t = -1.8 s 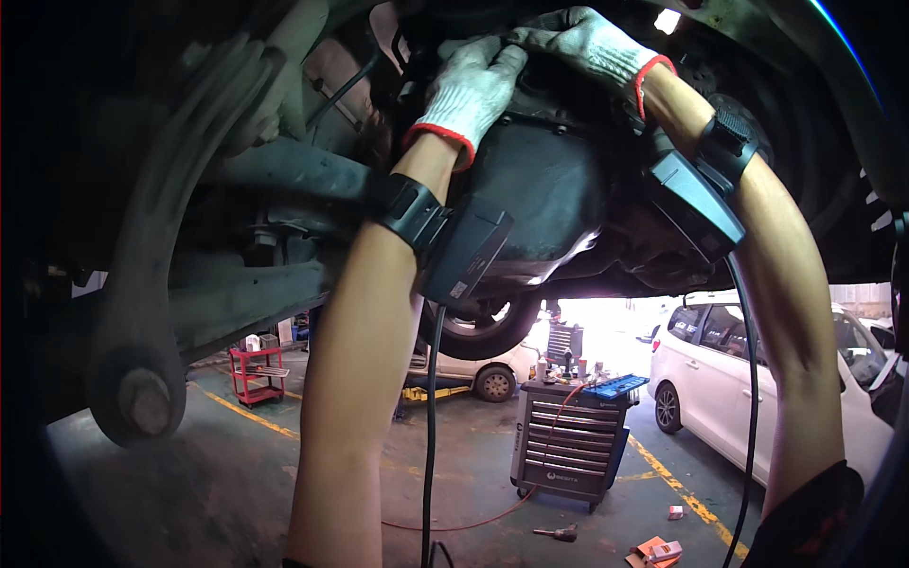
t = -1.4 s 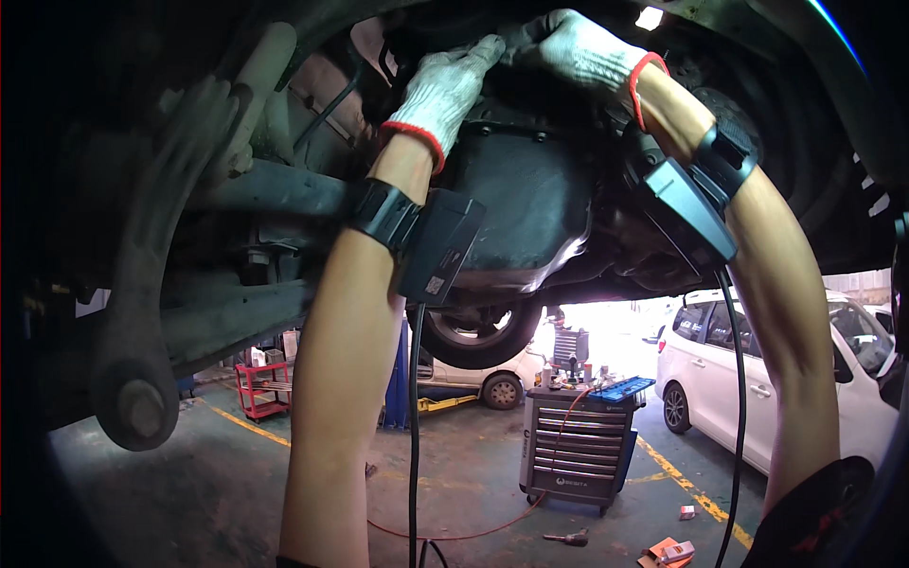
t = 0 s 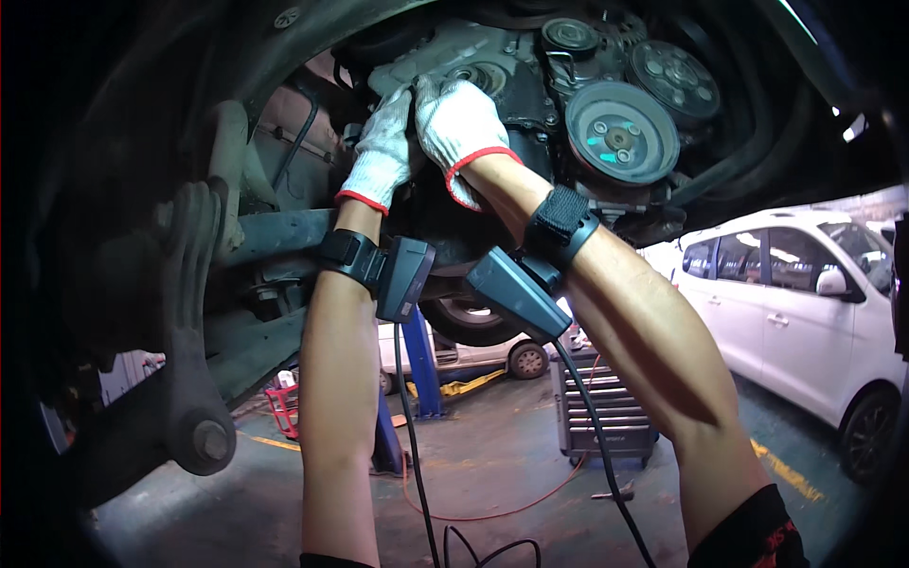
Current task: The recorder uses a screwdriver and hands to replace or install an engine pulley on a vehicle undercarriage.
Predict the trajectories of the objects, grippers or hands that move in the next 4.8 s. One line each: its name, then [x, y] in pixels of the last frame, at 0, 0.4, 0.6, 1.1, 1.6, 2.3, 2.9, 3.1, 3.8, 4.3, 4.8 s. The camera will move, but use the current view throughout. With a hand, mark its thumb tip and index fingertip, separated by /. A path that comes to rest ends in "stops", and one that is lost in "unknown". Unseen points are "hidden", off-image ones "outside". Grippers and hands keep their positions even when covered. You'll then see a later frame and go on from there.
small metal screwdriver: hidden hidden hidden hidden hidden [672, 242] [501, 52] [476, 79] [467, 83] [473, 93] [484, 80]
left hand: [425, 125]/[413, 89] [414, 100]/[418, 90] [379, 95]/[382, 91] [407, 113]/[407, 101] [431, 90]/[418, 77] [451, 145]/[414, 104] [471, 117]/[423, 83] [473, 116]/[427, 83] [460, 117]/[447, 68] [447, 133]/[424, 93] [467, 134]/[422, 90]
right hand: [411, 80]/[431, 107] [421, 91]/[436, 117] [396, 97]/[413, 119] [409, 112]/[418, 116] [434, 112]/[441, 114] [659, 305]/[662, 280] [496, 72]/[488, 66] [487, 79]/[479, 64] [487, 88]/[495, 90] [484, 112]/[482, 102] [494, 98]/[498, 89]

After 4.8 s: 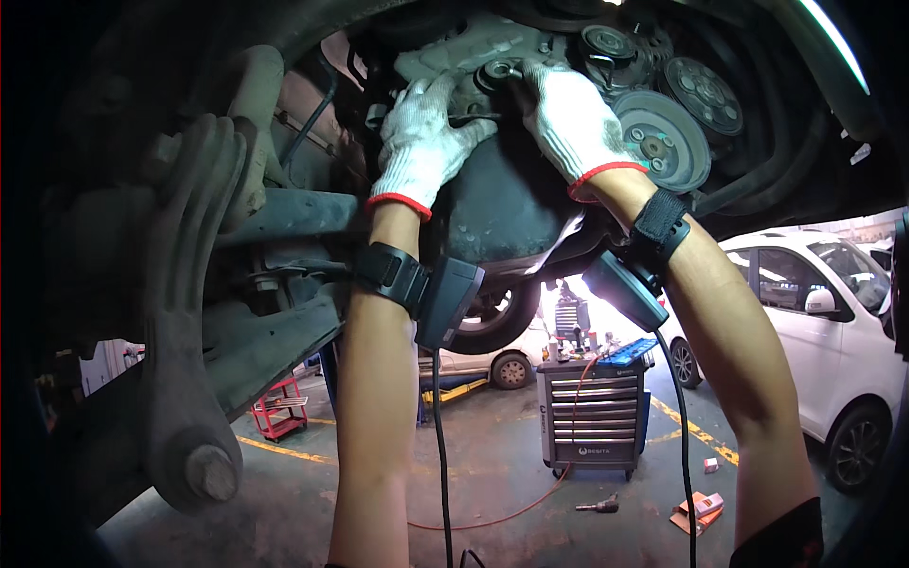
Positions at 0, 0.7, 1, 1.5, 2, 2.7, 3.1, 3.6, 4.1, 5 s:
small metal screwdriver: [516, 72] [485, 75] [528, 74] [510, 82] [504, 93] [496, 59] [482, 70] hidden hidden hidden
left hand: [491, 127]/[446, 78] [470, 120]/[449, 71] [484, 127]/[453, 75] [481, 126]/[449, 77] [482, 120]/[460, 72] [474, 120]/[453, 72] [477, 117]/[472, 48] [473, 89]/[482, 57] [464, 93]/[454, 61] [451, 131]/[395, 83]
right hand: [526, 92]/[529, 84] [500, 86]/[512, 91] [512, 83]/[535, 87] [526, 97]/[534, 90] [520, 91]/[520, 77] [497, 74]/[512, 68] [497, 81]/[512, 84] [498, 74]/[505, 72] [497, 156]/[512, 148] [599, 136]/[599, 126]

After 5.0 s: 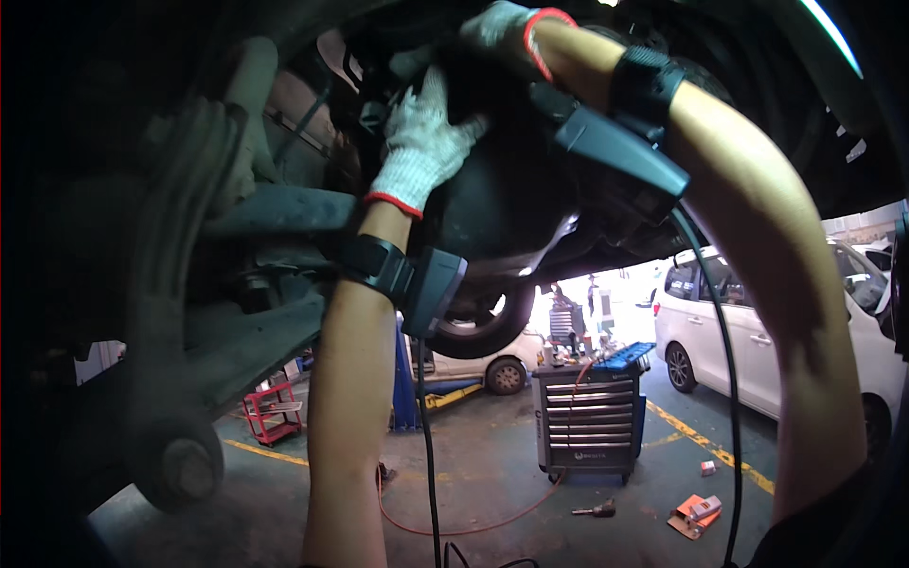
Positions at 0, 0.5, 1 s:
left hand: [482, 119]/[427, 65] [491, 37]/[464, 13] [553, 24]/[501, 22]
right hand: [630, 138]/[630, 128] [498, 28]/[500, 37] [636, 67]/[637, 34]

